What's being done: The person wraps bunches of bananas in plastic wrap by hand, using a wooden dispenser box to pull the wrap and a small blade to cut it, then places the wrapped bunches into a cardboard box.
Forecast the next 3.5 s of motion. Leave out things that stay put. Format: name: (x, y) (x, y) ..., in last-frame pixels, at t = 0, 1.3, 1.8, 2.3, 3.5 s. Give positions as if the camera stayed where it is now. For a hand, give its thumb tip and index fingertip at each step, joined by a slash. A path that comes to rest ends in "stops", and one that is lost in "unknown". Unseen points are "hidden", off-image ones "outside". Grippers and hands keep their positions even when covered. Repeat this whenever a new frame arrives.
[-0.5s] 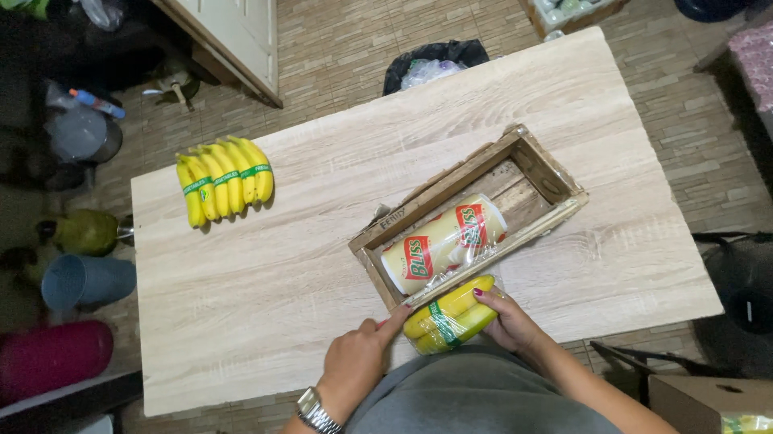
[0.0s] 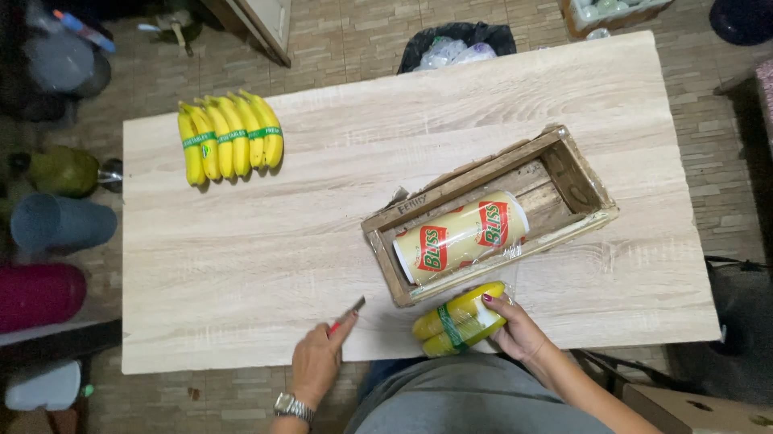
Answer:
plastic-wrapped banana bunch: (459, 319) (472, 336) (459, 366) (499, 378) (511, 373)
utility knife with red slider: (343, 319) (329, 299) stops
left hand: (333, 339)/(355, 313) (487, 356)/(490, 301) (470, 352)/(494, 340) (514, 396)/(522, 360) (526, 362)/(525, 353)
right hand: (484, 301)/(475, 290) (501, 318)/(484, 306) (486, 312)/(481, 314) (508, 334)/(536, 341) (590, 358)/(548, 338)

